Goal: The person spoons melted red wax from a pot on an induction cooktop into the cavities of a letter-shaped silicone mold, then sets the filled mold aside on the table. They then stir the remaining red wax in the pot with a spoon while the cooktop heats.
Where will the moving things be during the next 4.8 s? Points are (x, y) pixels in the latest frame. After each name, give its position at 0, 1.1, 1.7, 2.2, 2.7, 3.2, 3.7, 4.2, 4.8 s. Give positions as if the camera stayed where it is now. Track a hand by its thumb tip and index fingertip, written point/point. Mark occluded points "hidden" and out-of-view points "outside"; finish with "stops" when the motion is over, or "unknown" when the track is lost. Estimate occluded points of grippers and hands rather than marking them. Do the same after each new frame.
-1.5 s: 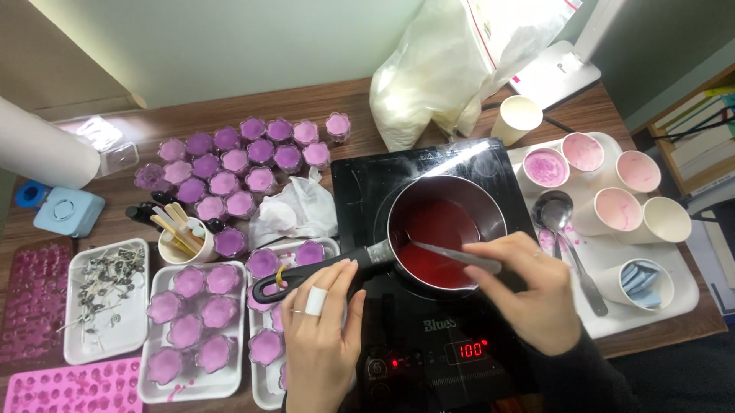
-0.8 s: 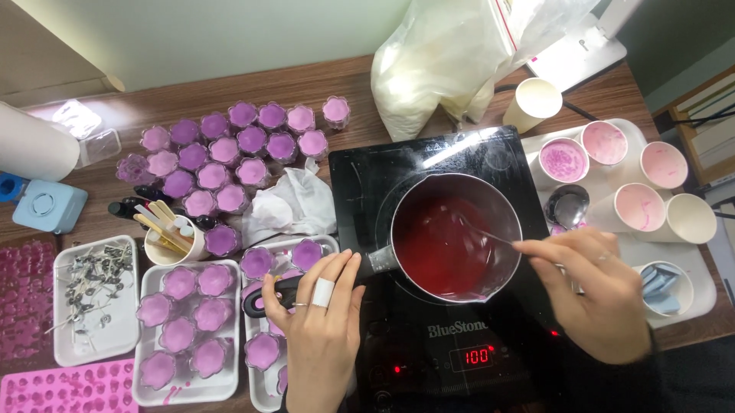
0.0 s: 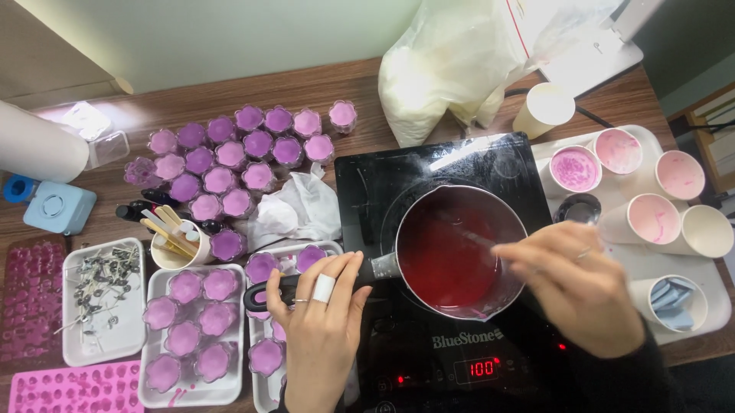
long thin metal stirring spoon: (482, 241) (497, 310) (451, 284) (490, 239) (517, 282) (462, 246) (468, 232) (457, 249) (476, 234)
right hand: (517, 265)/(509, 247) (530, 330)/(516, 313) (496, 310)/(480, 289) (515, 267)/(512, 252) (534, 296)/(528, 291) (505, 255)/(501, 245) (491, 251)/(488, 244) (480, 273)/(478, 260) (505, 245)/(504, 238)

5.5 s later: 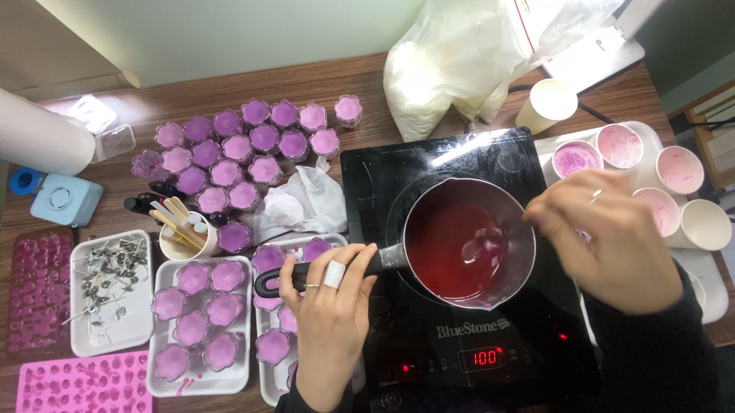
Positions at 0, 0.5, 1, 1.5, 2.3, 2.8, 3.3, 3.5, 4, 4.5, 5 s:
long thin metal stirring spoon: (513, 227) (473, 283) (475, 227) (518, 241) (499, 224) (519, 272) (477, 290) (515, 256) (489, 297) (457, 259) (488, 233)
right hand: (526, 223)/(528, 223) (502, 282)/(492, 274) (502, 237)/(496, 229) (527, 254)/(527, 248) (517, 234)/(518, 231) (532, 292)/(528, 285) (507, 308)/(494, 296) (528, 278)/(523, 274) (508, 316)/(500, 304) (490, 275)/(480, 257) (503, 251)/(499, 238)

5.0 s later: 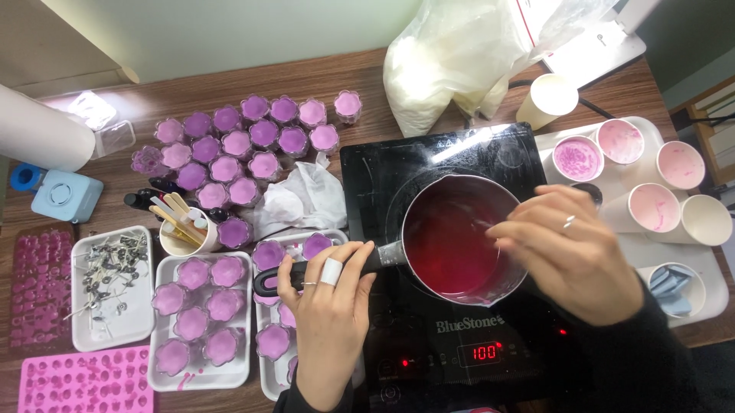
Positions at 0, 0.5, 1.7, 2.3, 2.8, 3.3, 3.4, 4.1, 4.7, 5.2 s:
long thin metal stirring spoon: (485, 227) (503, 255) (503, 245) (490, 285) (479, 268) (466, 246) (467, 272) (466, 278) (456, 269) (471, 235)
right hand: (500, 245)/(496, 233) (512, 274)/(509, 268) (510, 260)/(514, 255) (506, 297)/(499, 285) (505, 281)/(499, 271) (496, 264)/(487, 251) (500, 290)/(490, 275) (501, 292)/(489, 280) (492, 291)/(478, 273) (498, 263)/(489, 248)

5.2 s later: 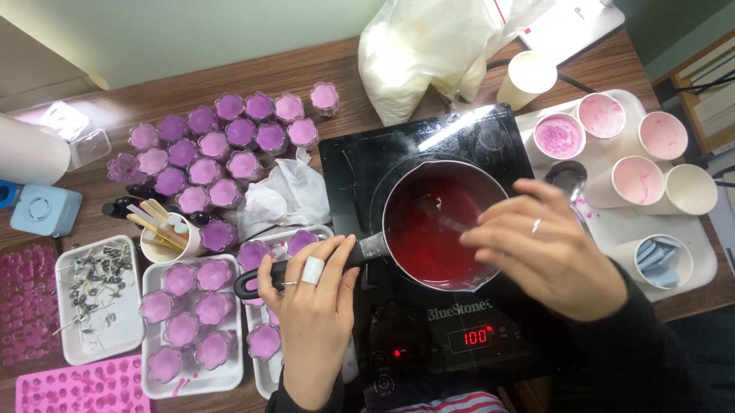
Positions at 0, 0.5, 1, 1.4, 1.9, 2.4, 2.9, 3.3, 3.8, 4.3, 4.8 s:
long thin metal stirring spoon: (456, 226) (492, 226) (518, 223) (486, 241) (505, 265) (465, 277) (448, 246) (484, 222) (486, 274) (475, 288) (454, 255)
right hand: (483, 254)/(474, 238) (507, 246)/(502, 238) (568, 215)/(553, 218) (510, 261)/(505, 244) (522, 276)/(518, 270) (497, 296)/(487, 280) (478, 271)/(469, 252) (496, 252)/(494, 241) (495, 294)/(495, 280) (501, 322)/(491, 300) (482, 296)/(469, 270)

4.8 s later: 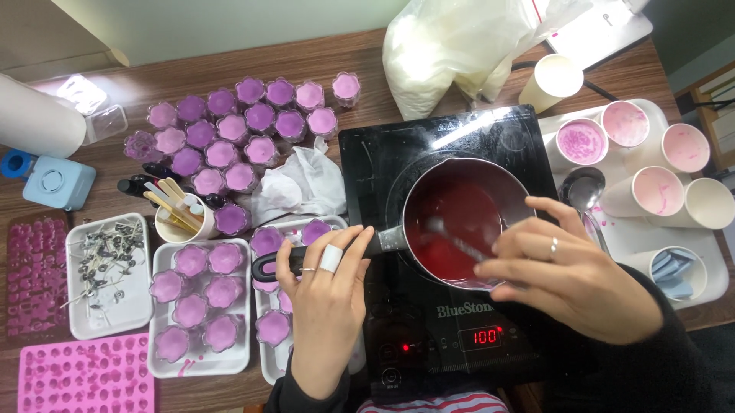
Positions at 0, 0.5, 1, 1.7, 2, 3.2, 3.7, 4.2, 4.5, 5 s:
long thin metal stirring spoon: (471, 251) (481, 219) (512, 253) (510, 257) (464, 241) (488, 215) (506, 244) (471, 270) (504, 220) (490, 276)
right hand: (498, 294)/(485, 267) (497, 256)/(493, 235) (520, 270)/(519, 262) (523, 281)/(517, 269) (494, 279)/(480, 250) (506, 245)/(502, 228) (517, 267)/(513, 257) (505, 292)/(493, 274) (524, 239)/(517, 231) (517, 295)/(505, 282)

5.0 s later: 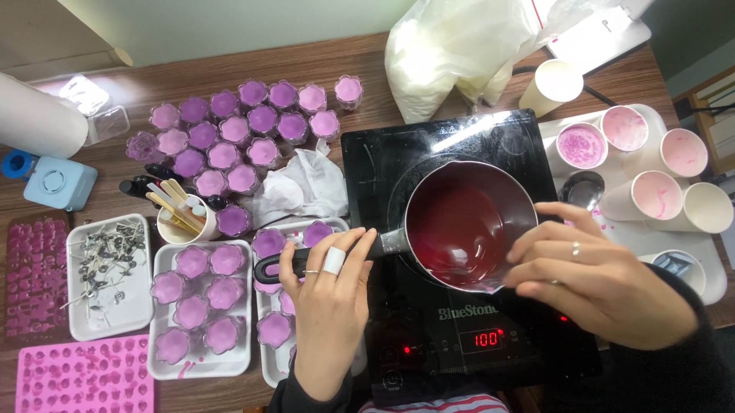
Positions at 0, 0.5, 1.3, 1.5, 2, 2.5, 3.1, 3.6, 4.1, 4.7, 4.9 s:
long thin metal stirring spoon: (493, 278) (477, 223) (459, 247) (494, 273) (461, 243) (495, 209) (512, 239) (489, 276) (461, 250) (460, 231) (490, 274)
right hand: (519, 297)/(508, 284) (511, 250)/(497, 229) (495, 274)/(479, 249) (515, 299)/(509, 279) (495, 263)/(480, 238) (513, 220)/(512, 210) (522, 260)/(522, 251) (517, 295)/(502, 281) (500, 272)/(482, 255) (498, 256)/(483, 236) (520, 288)/(505, 276)

